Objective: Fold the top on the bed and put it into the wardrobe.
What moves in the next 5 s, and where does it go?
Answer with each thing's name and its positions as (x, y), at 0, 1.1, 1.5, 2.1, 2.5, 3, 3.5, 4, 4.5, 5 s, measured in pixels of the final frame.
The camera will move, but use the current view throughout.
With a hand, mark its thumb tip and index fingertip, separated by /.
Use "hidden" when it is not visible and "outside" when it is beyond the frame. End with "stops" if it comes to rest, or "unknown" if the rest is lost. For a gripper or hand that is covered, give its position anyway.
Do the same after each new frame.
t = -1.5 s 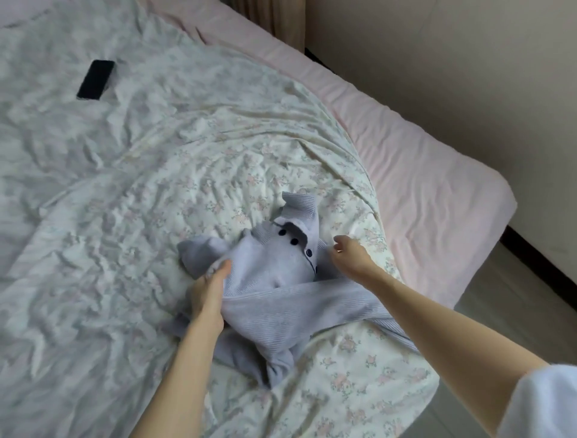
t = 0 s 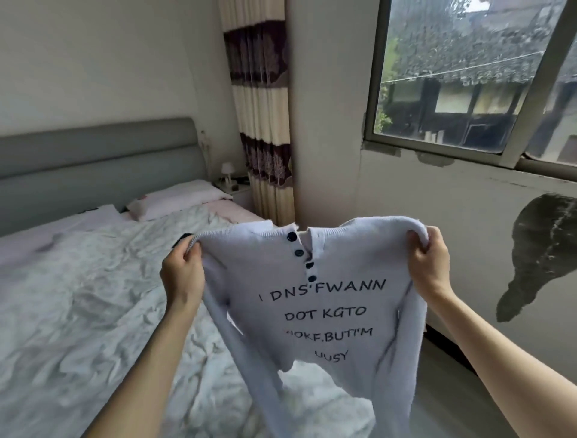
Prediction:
lavender knit top with black lettering: (316, 312) outside (146, 422) (158, 413) (150, 396) (161, 419) (162, 436) (160, 423) (182, 383) (189, 361)
left hand: (193, 242)/(202, 238) outside (32, 420)/(30, 428) (92, 392)/(89, 404) (109, 364)/(105, 370) (135, 384)/(130, 371) (181, 417)/(179, 402) (216, 384)/(214, 366) (241, 352)/(234, 332) (250, 344)/(243, 340)
right hand: (413, 234)/(410, 238) (233, 368)/(238, 359) (197, 316)/(205, 317) (188, 339)/(195, 336) (171, 329)/(170, 329) (154, 371)/(154, 361) (226, 377)/(230, 358) (267, 353)/(274, 353) (305, 327)/(305, 326) (293, 310)/(294, 312)

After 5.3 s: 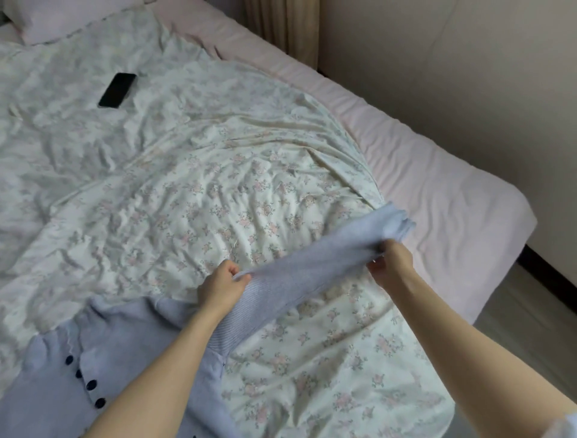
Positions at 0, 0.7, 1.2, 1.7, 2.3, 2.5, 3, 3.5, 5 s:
lavender knit top with black lettering: (144, 384) outside outside outside outside outside outside outside outside
left hand: (246, 272)/(240, 275) (85, 375)/(106, 370) outside outside outside outside outside outside outside
right hand: (378, 249)/(381, 243) (124, 415)/(97, 407) outside/(126, 427) outside outside outside outside outside outside

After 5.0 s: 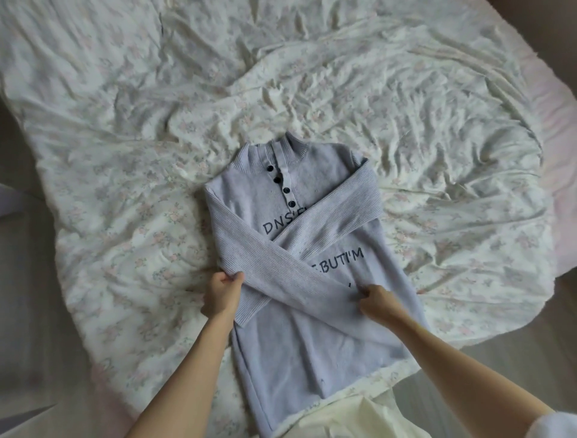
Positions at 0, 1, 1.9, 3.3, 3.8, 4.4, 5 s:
lavender knit top with black lettering: (307, 271) (308, 268) (319, 272) (290, 202) (289, 203) (251, 203) (245, 207)
left hand: (240, 270)/(236, 279) (247, 349)/(225, 345) (240, 394)/(240, 396) (273, 238)/(263, 223) (274, 239)/(261, 221) (191, 233)/(222, 228) (245, 234)/(226, 207)
right hand: (366, 301)/(361, 298) (404, 300)/(419, 302) (450, 315)/(447, 322) (332, 210)/(329, 199) (365, 204)/(368, 211) (218, 223)/(216, 207) (289, 242)/(279, 222)

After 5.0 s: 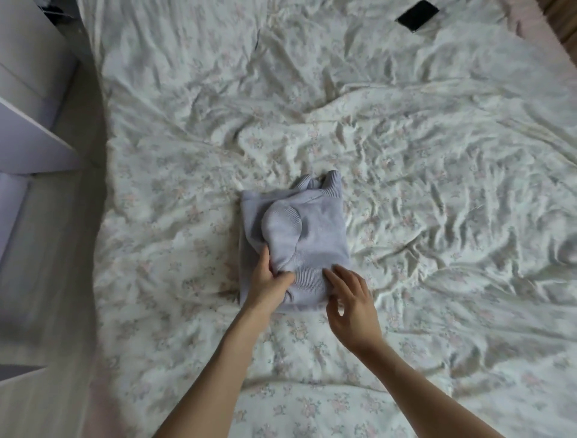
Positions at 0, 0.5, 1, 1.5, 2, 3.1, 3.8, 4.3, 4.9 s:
lavender knit top with black lettering: (296, 244) (284, 249) (288, 252) (286, 254) (287, 254) outside hidden hidden hidden
left hand: (290, 272)/(276, 237) (243, 276)/(227, 254) (252, 294)/(254, 251) (277, 232)/(268, 209) (267, 245)/(240, 241) unknown
right hand: (332, 294)/(326, 268) (301, 314)/(305, 273) (328, 316)/(328, 266) (308, 264)/(314, 239) (317, 248)/(330, 243) unknown

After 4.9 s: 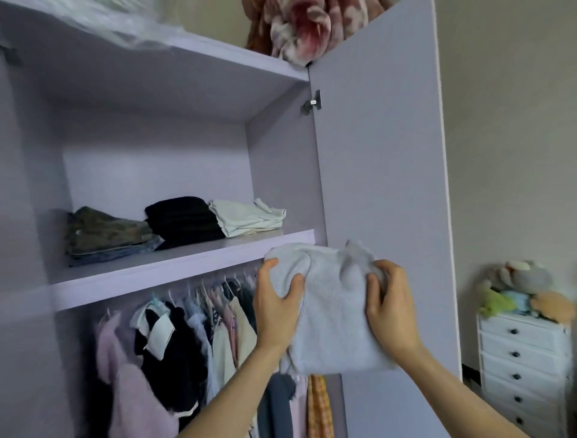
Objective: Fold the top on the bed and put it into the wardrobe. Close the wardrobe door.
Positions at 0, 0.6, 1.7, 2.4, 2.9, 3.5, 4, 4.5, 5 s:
lavender knit top with black lettering: (332, 309) (265, 192) (244, 209) (252, 205) (252, 205) (252, 205) (252, 205) (252, 205) hidden
plain wardrobe door with lilac inner face: (383, 199) (383, 199) (383, 199) (383, 199) (383, 199) (383, 199) (416, 225) (336, 229) (301, 220)
left hand: (299, 273)/(280, 256) (248, 172)/(237, 161) (240, 205)/(233, 198) (244, 219)/(240, 212) (286, 268)/(281, 259) (370, 268)/(366, 254) (381, 251)/(376, 229) (296, 253)/(295, 233) (246, 260)/(245, 232)
right hand: (369, 276)/(372, 266) (290, 174)/(283, 165) (249, 205)/(247, 202) (272, 219)/(267, 218) (321, 254)/(312, 251) (434, 252)/(428, 235) (419, 258)/(420, 242) (313, 288)/(304, 266) (272, 290)/(256, 266)

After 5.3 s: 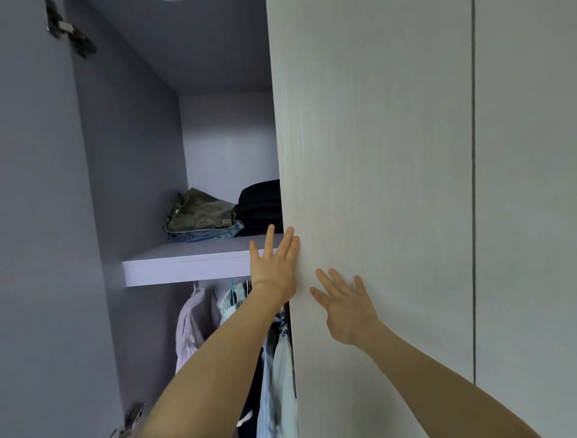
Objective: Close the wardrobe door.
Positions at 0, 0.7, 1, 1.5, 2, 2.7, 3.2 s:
plain wardrobe door with lilac inner face: (379, 208) (271, 434) stops
wardrobe door with long black handle: (50, 226) (50, 226) (50, 226) outside (138, 301) (176, 230) (177, 230)
left hand: (287, 271)/(294, 231) (139, 389)/(142, 385) outside outside (172, 367)/(177, 321) (265, 307)/(265, 265) (263, 302)/(265, 262)
right hand: (331, 312)/(311, 282) (213, 413)/(199, 406) outside outside (199, 421)/(206, 354) (284, 310)/(286, 280) (286, 303)/(288, 277)

